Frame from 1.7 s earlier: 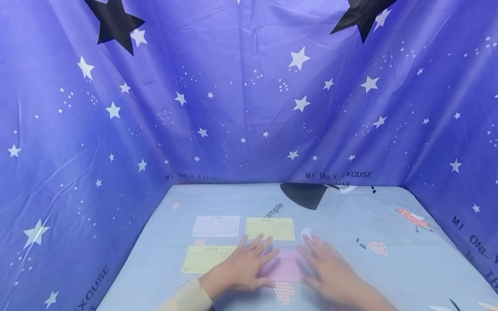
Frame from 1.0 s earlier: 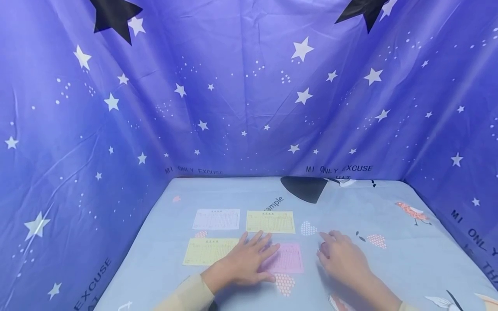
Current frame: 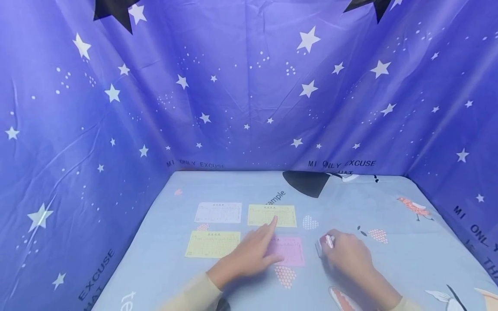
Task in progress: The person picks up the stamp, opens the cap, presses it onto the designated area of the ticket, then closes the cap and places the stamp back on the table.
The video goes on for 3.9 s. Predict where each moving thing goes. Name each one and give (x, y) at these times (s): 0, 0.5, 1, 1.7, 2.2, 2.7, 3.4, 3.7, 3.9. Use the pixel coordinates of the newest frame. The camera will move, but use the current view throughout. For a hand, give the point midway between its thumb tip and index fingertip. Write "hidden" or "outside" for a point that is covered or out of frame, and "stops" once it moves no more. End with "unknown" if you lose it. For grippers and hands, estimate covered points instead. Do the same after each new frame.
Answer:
red stamp: (326, 244) (323, 237) (316, 235) (310, 238) (309, 239) (308, 242) (310, 244) (313, 241) (315, 242)
clear stamp cap: (318, 248) (313, 239) (304, 235) (297, 238) (296, 239) (295, 241) (289, 240) (281, 234) (276, 232)
left hand: (283, 238) (290, 236) (291, 229) (299, 232) (300, 238) (301, 242) (298, 242) (289, 233) (281, 232)
right hand: (329, 239) (327, 235) (321, 232) (316, 236) (315, 238) (315, 239) (317, 240) (322, 238) (323, 238)

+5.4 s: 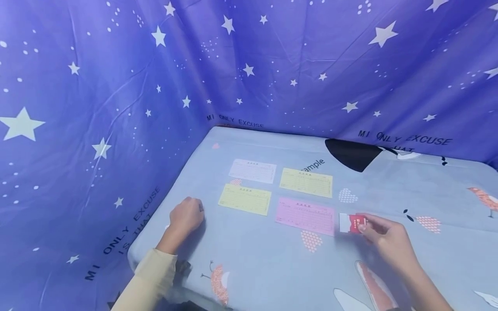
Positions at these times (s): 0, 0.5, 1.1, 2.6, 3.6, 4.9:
left hand: (201, 215) (203, 207) (225, 190) (288, 190) (292, 178) (287, 165)

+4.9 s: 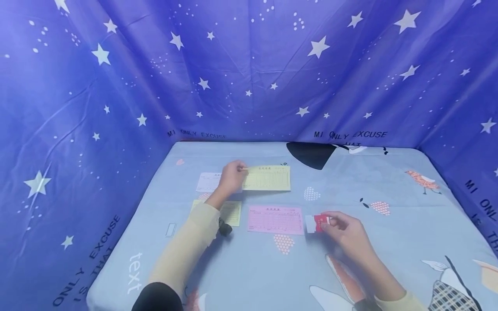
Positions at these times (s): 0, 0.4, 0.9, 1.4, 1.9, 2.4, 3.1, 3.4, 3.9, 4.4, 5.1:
red stamp: (318, 224) (317, 224) (314, 232) (312, 245) (306, 257) (301, 265) stops
yellow ticket: (266, 178) (265, 186) (275, 218) (279, 253) stops
left hand: (251, 171) (246, 183) (255, 212) (258, 242) stops
right hand: (326, 220) (324, 220) (322, 228) (318, 242) (311, 263) (304, 270) stops

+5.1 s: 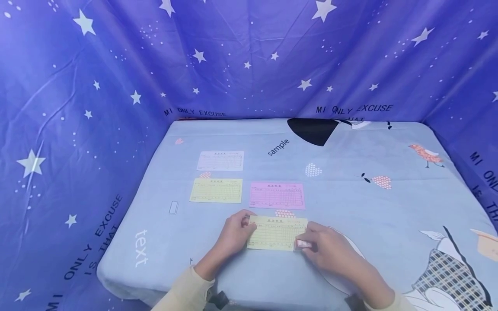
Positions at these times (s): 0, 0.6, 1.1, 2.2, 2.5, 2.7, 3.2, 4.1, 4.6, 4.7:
red stamp: (302, 244) (303, 244) (317, 233) (334, 233) (333, 231) stops
yellow ticket: (278, 232) (278, 233) (277, 233) (284, 169) (284, 156) stops
left hand: (259, 222) (260, 224) (259, 223) (265, 164) (266, 153) (266, 149) (265, 145) (259, 149) (259, 182) (259, 184)
right hand: (304, 249) (304, 249) (316, 239) (335, 237) stops

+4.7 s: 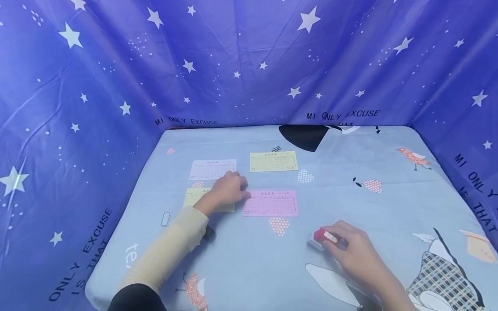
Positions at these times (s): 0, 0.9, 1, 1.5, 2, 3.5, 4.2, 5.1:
red stamp: (322, 236) (322, 237) (322, 237) (321, 239) (318, 239) (306, 251) stops
pink ticket: (271, 204) (270, 203) (270, 202) (271, 211) (271, 220) (278, 244) stops
left hand: (252, 191) (255, 196) (255, 194) (259, 195) (256, 207) (267, 218) (268, 223) (269, 224)
right hand: (326, 240) (324, 242) (324, 242) (323, 244) (322, 244) (311, 255) stops

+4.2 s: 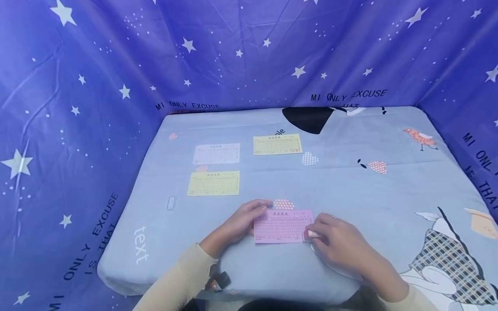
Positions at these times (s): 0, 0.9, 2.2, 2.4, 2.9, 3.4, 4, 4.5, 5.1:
red stamp: (310, 234) (309, 235) (312, 230) (315, 228) (334, 219) (336, 218) (334, 218) (329, 217) (326, 217)
pink ticket: (283, 226) (283, 226) (284, 225) (285, 220) (281, 179) (282, 167) stops
left hand: (273, 207) (274, 208) (272, 215) (271, 208) (264, 171) (266, 158) (265, 153) (233, 149) (202, 171)
right hand: (315, 238) (315, 239) (314, 236) (318, 235) (336, 223) (339, 221) (337, 221) (332, 221) (329, 221)

